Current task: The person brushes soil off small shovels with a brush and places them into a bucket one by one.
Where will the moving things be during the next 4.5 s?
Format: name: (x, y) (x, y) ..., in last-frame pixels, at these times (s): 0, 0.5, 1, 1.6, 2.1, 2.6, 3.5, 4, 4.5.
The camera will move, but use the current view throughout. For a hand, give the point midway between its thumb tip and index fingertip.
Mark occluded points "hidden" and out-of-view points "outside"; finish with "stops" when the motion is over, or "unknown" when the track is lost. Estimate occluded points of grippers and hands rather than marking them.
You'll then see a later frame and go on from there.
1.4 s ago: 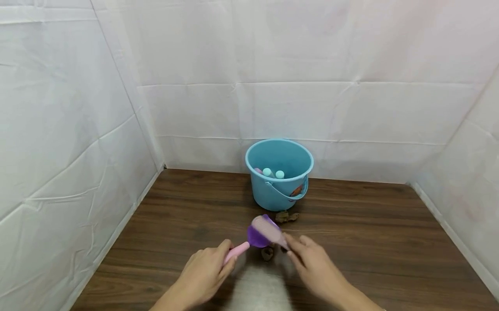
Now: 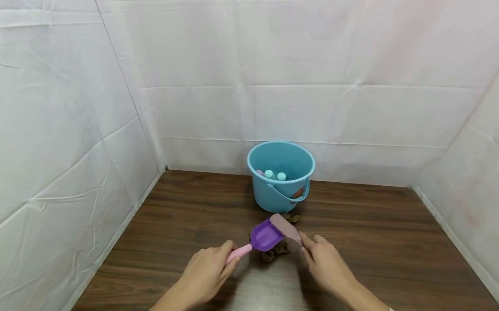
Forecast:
purple toy shovel with pink handle: (256, 242) (257, 242) (258, 242) (258, 242) (256, 238) (254, 235) (255, 229) (264, 234) (260, 239)
pink cleaning brush: (292, 232) (274, 243) (292, 228) (289, 234) (300, 228) (301, 228) (283, 246) (269, 250) (297, 232)
left hand: (240, 254) (242, 253) (242, 254) (241, 252) (238, 249) (237, 247) (237, 242) (247, 246) (242, 250)
right hand: (300, 237) (285, 247) (299, 234) (298, 239) (309, 238) (310, 239) (291, 253) (283, 262) (307, 246)

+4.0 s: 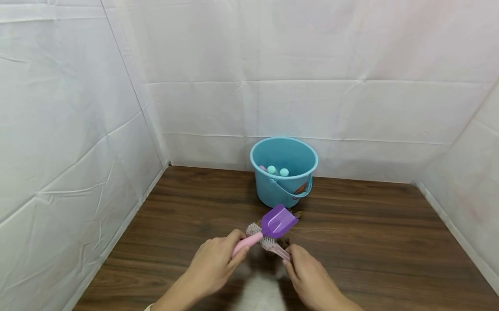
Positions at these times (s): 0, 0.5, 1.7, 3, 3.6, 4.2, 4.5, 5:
purple toy shovel with pink handle: (267, 230) (263, 234) (269, 236) (263, 233) (260, 233) (251, 230) (245, 223) (240, 205)
pink cleaning brush: (271, 245) (300, 228) (277, 248) (290, 244) (301, 226) (304, 226) (313, 225) (327, 237)
left hand: (250, 241) (246, 245) (252, 246) (247, 245) (243, 245) (235, 240) (228, 234) (224, 218)
right hand: (286, 257) (309, 241) (292, 255) (299, 251) (309, 238) (316, 238) (324, 238) (338, 250)

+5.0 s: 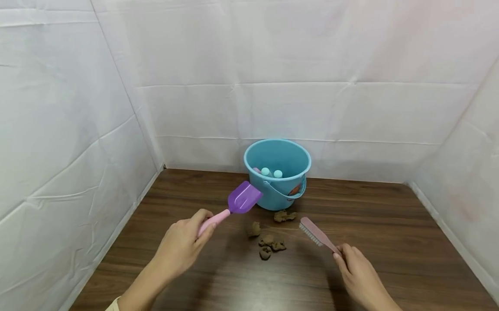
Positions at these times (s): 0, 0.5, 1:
purple toy shovel with pink handle: (234, 206) (254, 173) (270, 163)
pink cleaning brush: (321, 238) (326, 243) (334, 248)
left hand: (218, 220) (242, 181) (264, 166)
right hand: (332, 250) (337, 257) (346, 263)

